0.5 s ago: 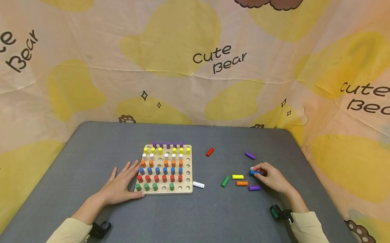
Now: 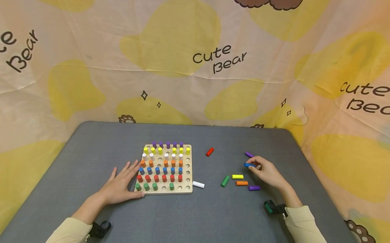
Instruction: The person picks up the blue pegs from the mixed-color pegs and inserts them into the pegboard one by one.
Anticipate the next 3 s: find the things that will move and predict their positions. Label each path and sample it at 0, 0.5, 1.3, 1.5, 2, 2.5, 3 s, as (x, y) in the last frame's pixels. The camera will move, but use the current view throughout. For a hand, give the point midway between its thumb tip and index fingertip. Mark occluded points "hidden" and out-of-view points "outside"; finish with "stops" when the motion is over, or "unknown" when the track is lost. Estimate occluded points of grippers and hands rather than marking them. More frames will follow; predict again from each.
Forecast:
blue peg: (249, 165) (237, 160) (216, 162) (208, 164) (198, 164) (189, 167) (188, 169)
right hand: (246, 166) (233, 162) (212, 164) (205, 165) (194, 165) (186, 168) (185, 171)

